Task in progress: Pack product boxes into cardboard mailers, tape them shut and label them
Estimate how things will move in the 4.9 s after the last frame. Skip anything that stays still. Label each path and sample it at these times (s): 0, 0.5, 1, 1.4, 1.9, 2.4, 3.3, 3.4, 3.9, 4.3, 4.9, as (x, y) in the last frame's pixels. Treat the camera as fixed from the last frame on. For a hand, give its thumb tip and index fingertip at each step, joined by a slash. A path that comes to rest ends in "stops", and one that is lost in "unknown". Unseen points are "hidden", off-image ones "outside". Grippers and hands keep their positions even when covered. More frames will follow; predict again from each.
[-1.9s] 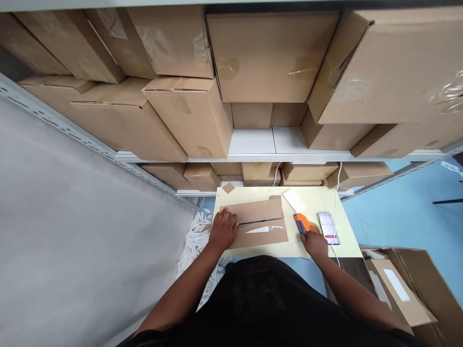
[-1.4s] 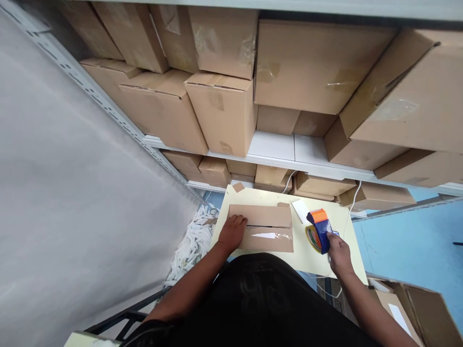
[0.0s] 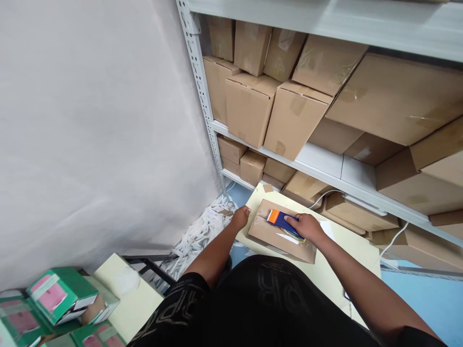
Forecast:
flat cardboard mailer box: (282, 232) (284, 230) (287, 229) (289, 228) (289, 229) (289, 229) (282, 222) (285, 215) (290, 215) (288, 216) (287, 207)
orange and blue tape dispenser: (284, 223) (281, 221) (301, 227) (357, 257) (326, 258) (322, 256) (328, 256) (328, 256) (322, 255) (329, 262) (327, 283)
left hand: (249, 210)/(250, 214) (259, 218)/(262, 207) (266, 227)/(266, 208) (267, 226)/(267, 207) (267, 225)/(267, 207) (264, 220)/(261, 205) (256, 220)/(255, 217) (262, 209)/(259, 212) (261, 214)/(258, 211) (293, 229)/(291, 231) (328, 240)/(322, 242)
right hand: (285, 217)/(293, 228) (283, 215)/(289, 224) (302, 221)/(310, 233) (355, 248)/(369, 266) (324, 243)/(325, 253) (322, 260)/(322, 264) (305, 241)/(304, 242) (307, 236)/(304, 236) (315, 262)/(315, 261) (331, 272)/(325, 270) (329, 286)/(322, 301)

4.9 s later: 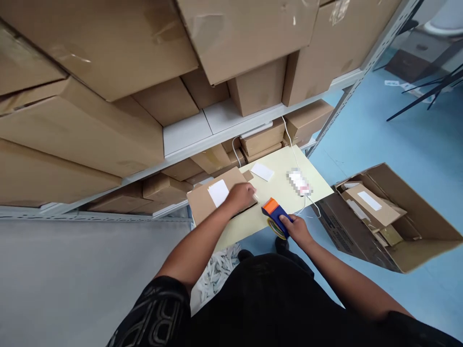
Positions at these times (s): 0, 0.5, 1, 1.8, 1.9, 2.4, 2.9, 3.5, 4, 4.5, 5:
flat cardboard mailer box: (217, 198) (217, 198) (217, 198) (229, 212) (228, 212) (225, 206) (224, 213) (224, 216) (228, 224) (234, 213) (229, 208)
orange and blue tape dispenser: (277, 218) (271, 225) (266, 231) (262, 221) (261, 216) (270, 230) (266, 223) (258, 212) (252, 203) (278, 252) (273, 244)
small cardboard scrap: (247, 175) (246, 174) (237, 173) (228, 176) stops
left hand: (254, 189)/(254, 194) (258, 192)/(255, 186) (247, 191)/(249, 184) (225, 254)/(217, 231) (232, 256)/(228, 231) (245, 238)/(236, 210) (254, 243)/(245, 215) (255, 223)/(243, 203) (242, 264)/(240, 231) (248, 244)/(237, 215) (250, 232)/(234, 208)

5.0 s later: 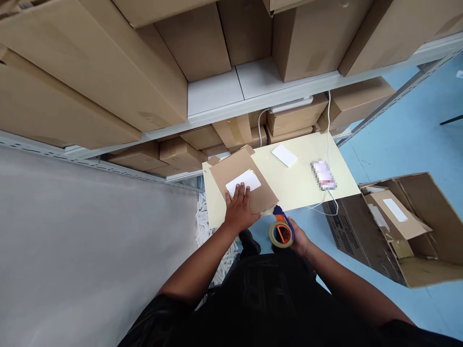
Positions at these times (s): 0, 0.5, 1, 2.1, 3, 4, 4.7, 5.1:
flat cardboard mailer box: (244, 185) (233, 187) (239, 188) (231, 185) (233, 187) (238, 192) (243, 188) (245, 188)
orange and blue tape dispenser: (281, 229) (276, 191) hidden hidden (304, 193) (231, 88) (233, 82) (233, 82)
left hand: (261, 213)/(249, 187) (259, 215)/(257, 188) (273, 199)/(259, 178) (249, 204)/(252, 188) (244, 208)/(250, 190) (216, 209)/(204, 195) (211, 211)/(219, 207) (210, 212)/(220, 209)
right hand: (287, 217)/(278, 223) (281, 179)/(276, 188) unknown

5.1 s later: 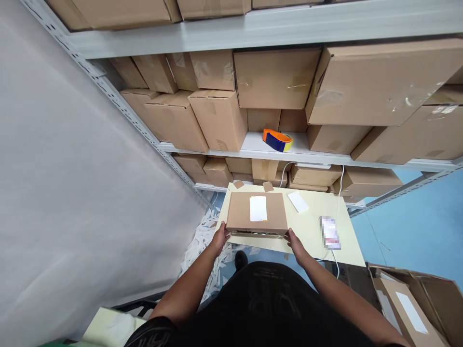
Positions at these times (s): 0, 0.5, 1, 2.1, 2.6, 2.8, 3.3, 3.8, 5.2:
white adhesive label: (297, 201) (297, 201) (297, 201) (297, 201) (297, 201) (297, 201) (297, 201) (300, 200) (302, 221)
left hand: (223, 220)/(230, 222) (234, 218)/(231, 210) (234, 219)/(231, 211) (226, 215)/(228, 210) (280, 195)/(278, 198) (293, 194)/(290, 193) (292, 193)/(292, 190) (295, 193)/(294, 193) (299, 206)/(302, 205)
right hand: (290, 228)/(282, 229) (285, 218)/(281, 217) (282, 219)/(280, 216) (295, 225)/(294, 228) (296, 222)/(294, 224) (298, 226)/(296, 227) (304, 227)/(300, 229) (306, 226)/(303, 229) (314, 221)/(313, 226)

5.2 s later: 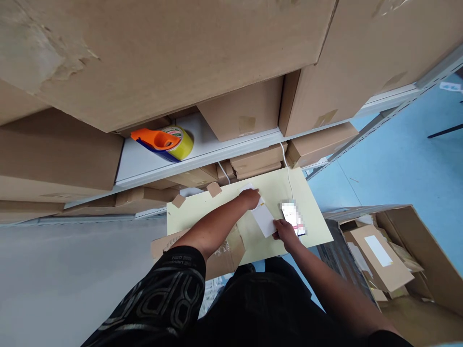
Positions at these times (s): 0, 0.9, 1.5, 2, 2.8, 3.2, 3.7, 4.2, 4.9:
white adhesive label: (264, 220) (269, 228) (262, 210) (157, 277) outside outside outside outside outside
left hand: (256, 206)/(260, 199) (256, 207)/(254, 189) (244, 202)/(248, 204) (109, 320)/(139, 292) outside outside outside outside outside
right hand: (274, 220)/(274, 226) (277, 226)/(279, 231) (274, 227)/(275, 227) (163, 307)/(176, 285) outside/(89, 336) outside outside outside outside

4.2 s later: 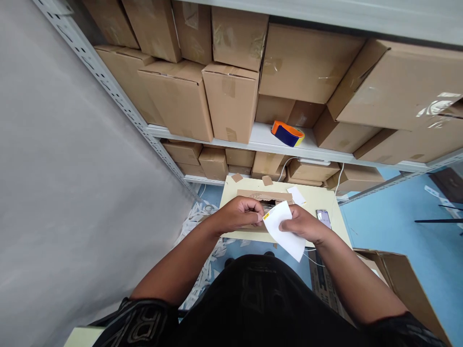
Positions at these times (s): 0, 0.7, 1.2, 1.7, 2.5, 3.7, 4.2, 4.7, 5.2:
white adhesive label: (284, 229) (264, 219) (239, 219) (239, 226) (273, 213) (245, 213) (243, 223) (239, 211) (263, 211)
left hand: (264, 219)/(263, 221) (262, 214)/(261, 217) (234, 220)/(236, 222) (239, 223)/(238, 226) (191, 231)/(194, 229) unknown
right hand: (282, 228)/(273, 223) (267, 210)/(267, 211) (249, 213)/(250, 219) (240, 223)/(240, 226) (278, 209)/(278, 212) (256, 213)/(256, 218) (242, 224)/(241, 222) (250, 226)/(253, 227) (277, 213)/(277, 222)

